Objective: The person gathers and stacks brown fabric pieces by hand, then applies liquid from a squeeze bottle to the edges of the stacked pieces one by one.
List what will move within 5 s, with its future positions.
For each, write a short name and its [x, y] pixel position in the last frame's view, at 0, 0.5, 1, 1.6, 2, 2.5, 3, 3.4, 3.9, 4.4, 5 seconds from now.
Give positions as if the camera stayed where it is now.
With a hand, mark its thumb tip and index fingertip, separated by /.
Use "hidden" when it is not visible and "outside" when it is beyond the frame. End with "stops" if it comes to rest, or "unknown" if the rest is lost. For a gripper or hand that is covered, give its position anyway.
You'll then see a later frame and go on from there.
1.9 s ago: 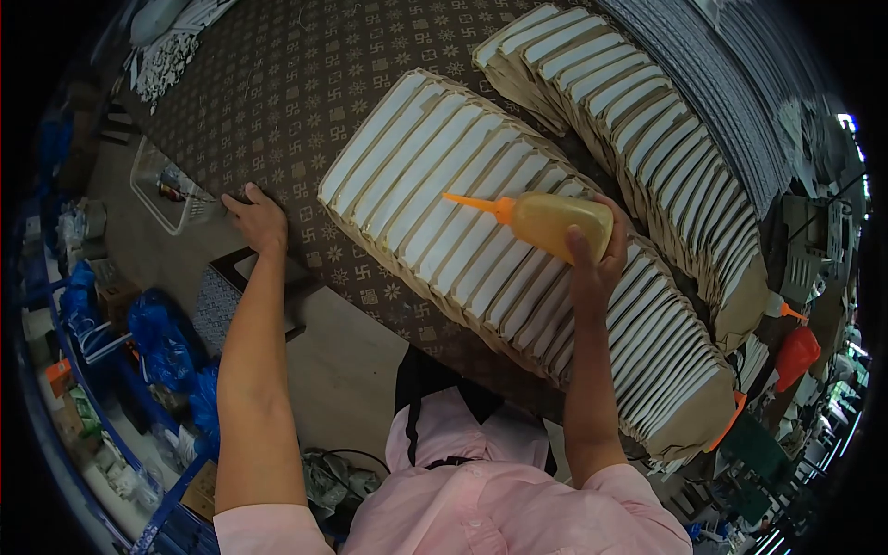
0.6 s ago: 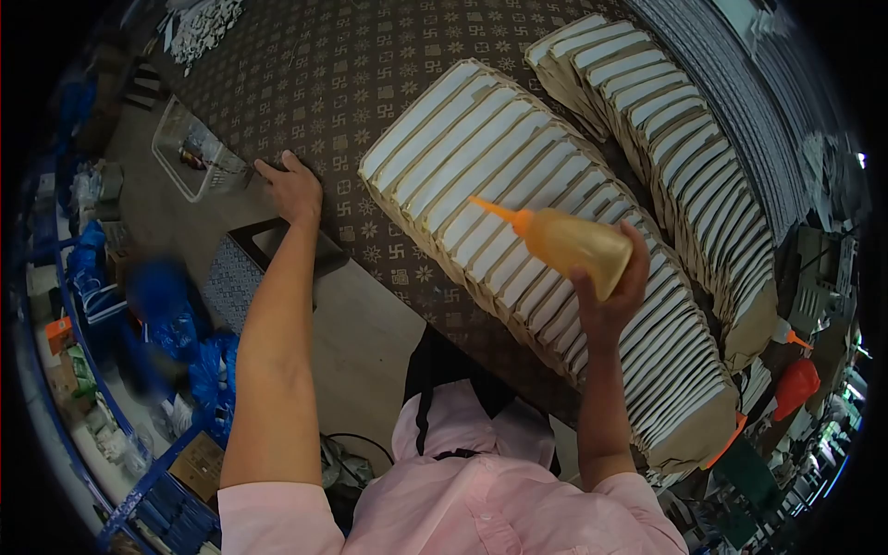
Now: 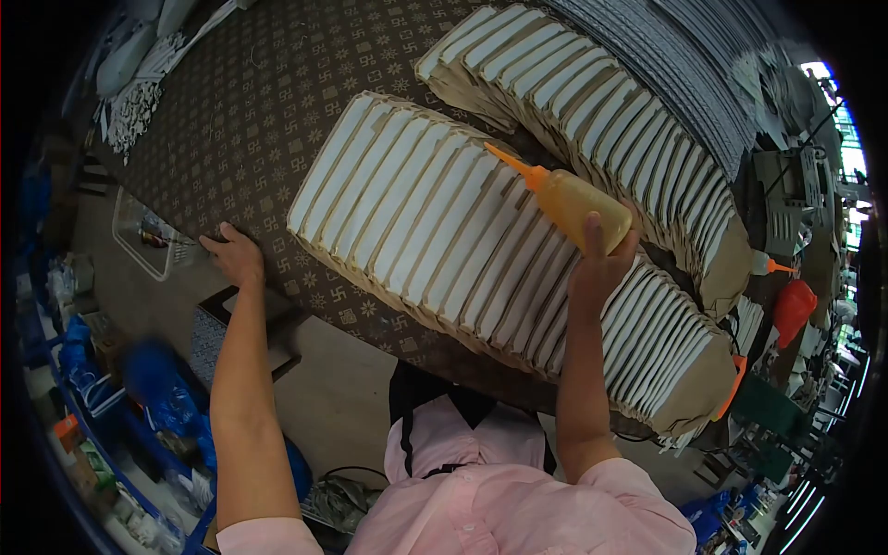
squeeze bottle of amber glue with orange nozzle: [573, 205] [560, 201] [546, 207] [510, 252] [486, 281] [473, 300] [551, 242] [590, 214] [574, 208] [557, 227] [538, 254]
right hand: [598, 214]/[622, 201] [581, 208]/[608, 193] [570, 211]/[599, 189] [531, 253]/[558, 217] [505, 285]/[531, 239] [484, 318]/[516, 252] [576, 257]/[605, 225] [613, 224]/[638, 209] [596, 217]/[624, 199] [582, 231]/[607, 204] [559, 262]/[586, 227]

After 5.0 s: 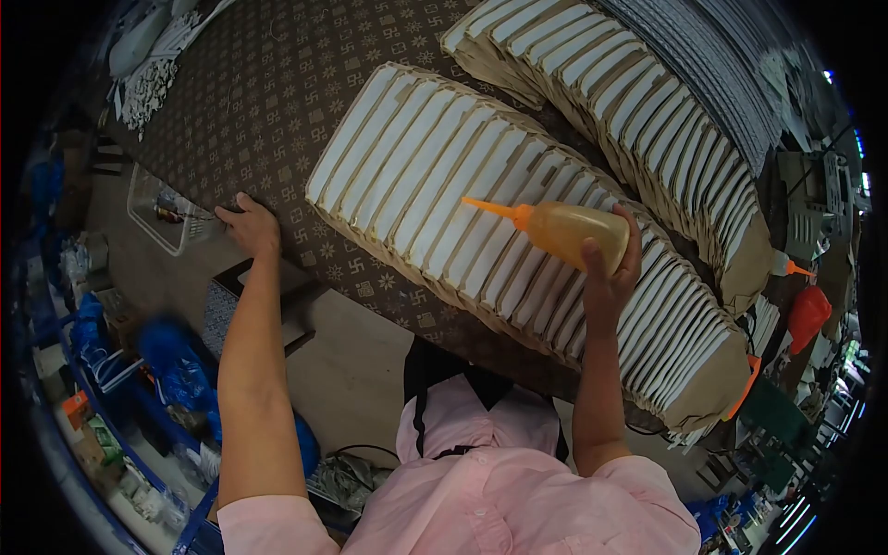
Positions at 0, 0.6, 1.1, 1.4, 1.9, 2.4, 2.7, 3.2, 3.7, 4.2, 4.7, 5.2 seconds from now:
squeeze bottle of amber glue with orange nozzle: [565, 232] [537, 260] [525, 273] [600, 222] [629, 203] [617, 202] [608, 213] [580, 245] [563, 264] [544, 275] [566, 270] [648, 222]
right hand: [587, 241]/[614, 207] [558, 265]/[583, 222] [544, 282]/[568, 229] [632, 236]/[647, 212] [654, 214]/[673, 202] [645, 210]/[664, 193] [634, 216]/[655, 196] [604, 251]/[627, 218] [585, 269]/[610, 229] [563, 285]/[590, 231] [577, 288]/[615, 233] [678, 235]/[688, 224]

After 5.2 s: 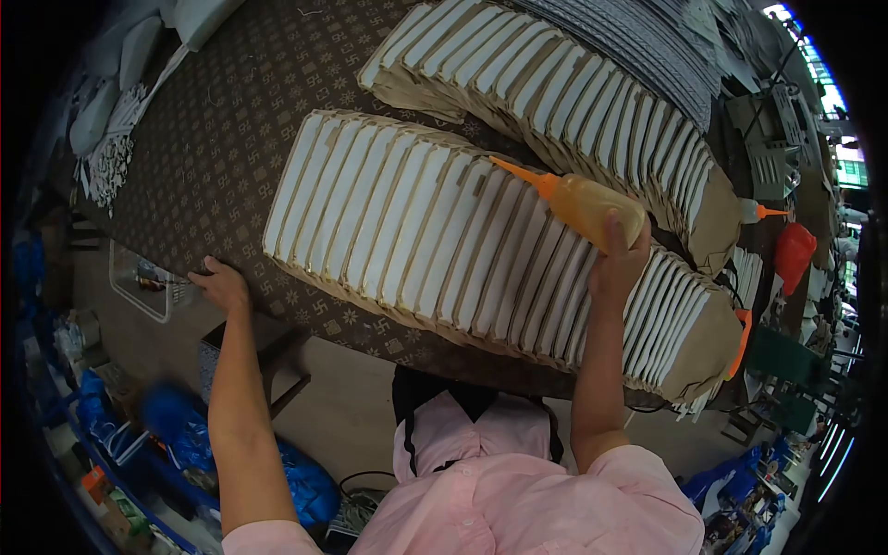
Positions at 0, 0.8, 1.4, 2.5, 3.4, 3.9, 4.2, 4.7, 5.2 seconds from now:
squeeze bottle of amber glue with orange nozzle: [586, 207] [569, 202] [561, 210] [520, 271] [504, 292] [536, 267] [613, 216] [597, 204] [594, 207]
right hand: [616, 212]/[629, 198] [592, 202]/[618, 180] [584, 206]/[608, 180] [539, 270]/[559, 227] [521, 302]/[543, 241] [556, 278]/[580, 227] [647, 228]/[652, 210] [620, 207]/[641, 192] [614, 209]/[637, 191]

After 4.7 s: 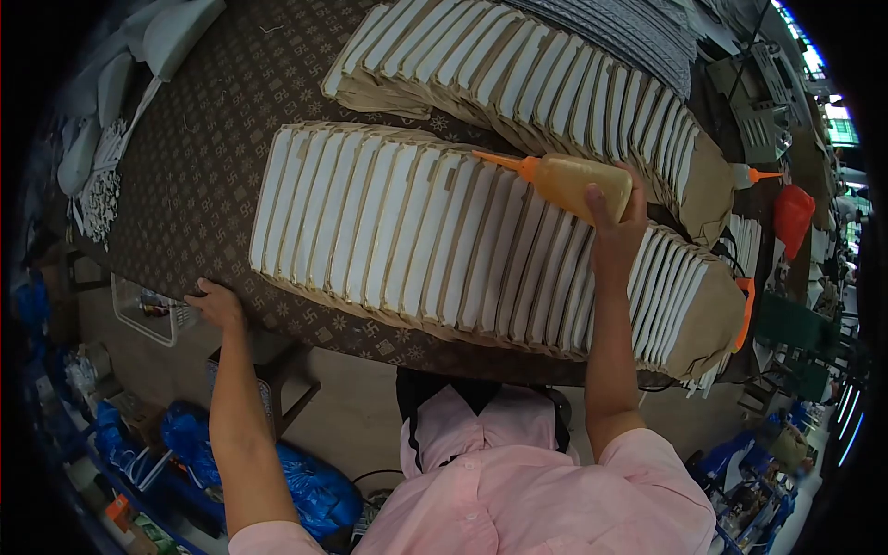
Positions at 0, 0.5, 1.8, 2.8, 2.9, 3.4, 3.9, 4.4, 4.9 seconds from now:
squeeze bottle of amber glue with orange nozzle: [570, 183] [566, 187] [523, 270] [510, 296] [506, 299] [608, 212] [584, 197] [582, 198] [574, 210]
right hand: [593, 184]/[617, 166] [587, 187]/[612, 165] [540, 269]/[560, 225] [522, 307]/[542, 246] [517, 310]/[538, 248] [638, 217]/[646, 202] [609, 198]/[627, 181] [605, 197]/[626, 180] [597, 205]/[618, 185]

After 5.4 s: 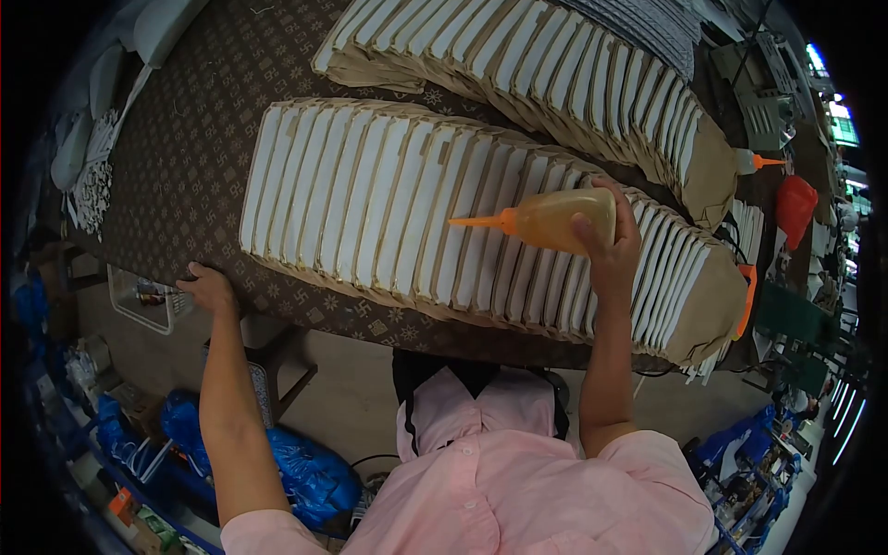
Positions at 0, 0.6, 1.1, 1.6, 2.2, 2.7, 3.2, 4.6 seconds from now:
squeeze bottle of amber glue with orange nozzle: [554, 221] [536, 261] [536, 272] [531, 283] [532, 278] [612, 197] [604, 179] [596, 181]
right hand: [577, 215]/[595, 183] [555, 257]/[573, 214] [555, 275]/[570, 222] [547, 292]/[563, 231] [551, 282]/[565, 227] [644, 201]/[652, 183] [627, 177]/[647, 164] [614, 179]/[644, 153]

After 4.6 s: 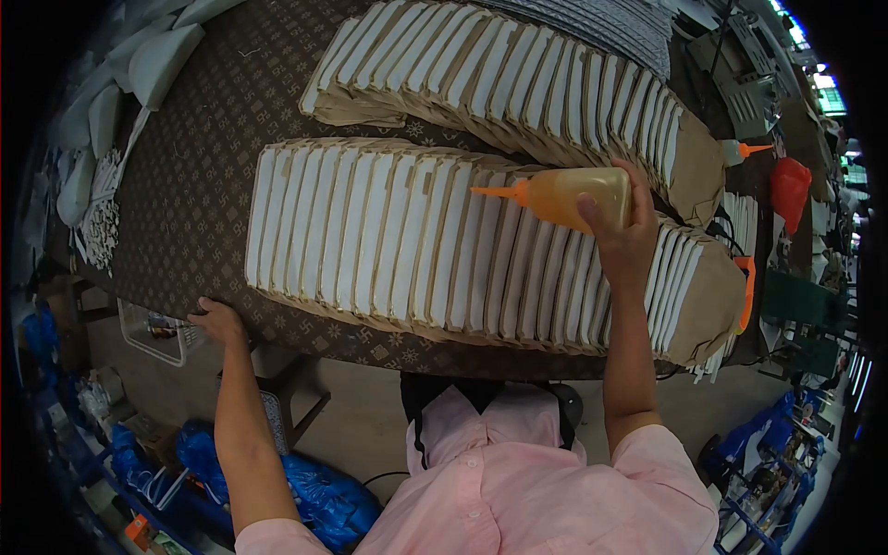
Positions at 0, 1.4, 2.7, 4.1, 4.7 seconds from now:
squeeze bottle of amber glue with orange nozzle: [568, 197] [550, 252] [561, 255] [583, 216] [574, 257]
right hand: [583, 193]/[615, 162] [570, 243]/[587, 209] [583, 260]/[599, 213] [608, 209]/[620, 182] [593, 252]/[606, 214]

